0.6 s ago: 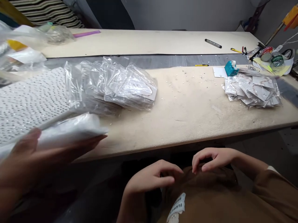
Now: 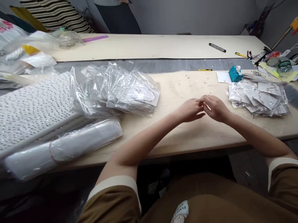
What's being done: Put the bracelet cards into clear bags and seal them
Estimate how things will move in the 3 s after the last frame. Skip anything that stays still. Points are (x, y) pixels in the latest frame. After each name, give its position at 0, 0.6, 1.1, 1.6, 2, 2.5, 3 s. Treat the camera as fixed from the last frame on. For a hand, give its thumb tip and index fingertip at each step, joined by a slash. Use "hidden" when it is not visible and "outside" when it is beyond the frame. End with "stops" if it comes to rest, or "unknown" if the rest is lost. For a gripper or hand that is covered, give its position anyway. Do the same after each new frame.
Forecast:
bracelet card in clear bag: hidden hidden (243, 87) (206, 97) (195, 96) (189, 90) (194, 93)
bracelet card in clear bag: hidden hidden hidden hidden (240, 90) (234, 81) (222, 77)
left hand: (204, 114)/(203, 114) (198, 109)/(202, 108) (196, 106)/(200, 107) (203, 104)/(198, 91) (194, 94)/(190, 94) (187, 90)/(183, 88) (190, 91)/(187, 90)
right hand: (202, 106)/(198, 106) (205, 100)/(201, 95) (239, 88)/(239, 87) (213, 96)/(214, 96) (233, 91)/(234, 87) (241, 81)/(240, 82) (225, 87)/(224, 91)

